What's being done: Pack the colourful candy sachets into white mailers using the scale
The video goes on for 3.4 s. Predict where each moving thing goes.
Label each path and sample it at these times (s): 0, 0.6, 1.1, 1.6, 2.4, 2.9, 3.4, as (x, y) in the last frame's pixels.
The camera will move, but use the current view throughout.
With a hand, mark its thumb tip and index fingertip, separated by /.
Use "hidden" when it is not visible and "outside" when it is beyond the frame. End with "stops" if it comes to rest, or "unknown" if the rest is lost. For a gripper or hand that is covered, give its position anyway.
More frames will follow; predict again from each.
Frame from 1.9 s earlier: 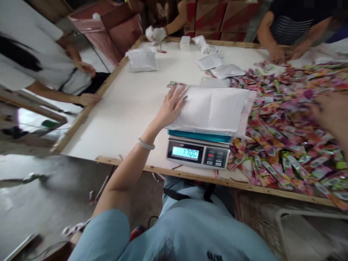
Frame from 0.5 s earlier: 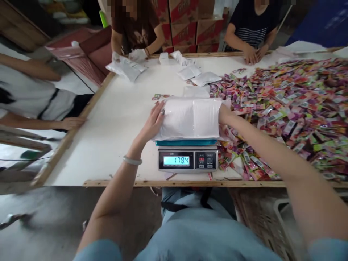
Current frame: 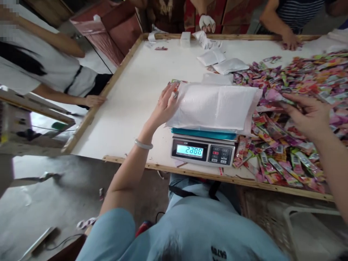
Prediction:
pale pink candy sachet: hidden hidden hidden hidden (342, 120) (319, 124) hidden
left hand: (177, 97)/(179, 84) (191, 93)/(193, 75) (171, 104)/(173, 83) (161, 102)/(160, 87) (174, 90)/(173, 74) (187, 88)/(187, 68) (245, 104)/(267, 80)
right hand: (281, 106)/(280, 96) (273, 106)/(269, 98) (242, 145)/(259, 138) (288, 134)/(284, 134) (313, 119)/(313, 131) (302, 127)/(300, 127) (278, 126)/(277, 118)

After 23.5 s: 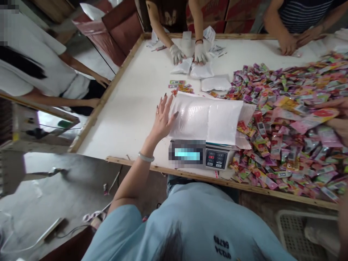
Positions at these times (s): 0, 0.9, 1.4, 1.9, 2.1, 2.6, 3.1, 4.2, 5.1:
right hand: (312, 119)/(316, 111) (241, 125)/(228, 111) (314, 119)/(316, 108) unknown

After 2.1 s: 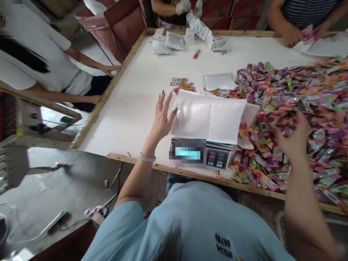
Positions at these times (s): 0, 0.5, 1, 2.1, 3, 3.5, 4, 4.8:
left hand: (176, 112)/(173, 94) (171, 112)/(168, 94) (168, 109)/(164, 91) (163, 111)/(160, 96) (162, 111)/(160, 96) (202, 99)/(199, 77) (228, 99)/(227, 74) (230, 98)/(242, 67)
right hand: (262, 130)/(288, 113) (293, 133)/(294, 129) (320, 128)/(319, 121) (260, 110)/(255, 107) (293, 147)/(297, 145) (248, 152)/(249, 146) unknown

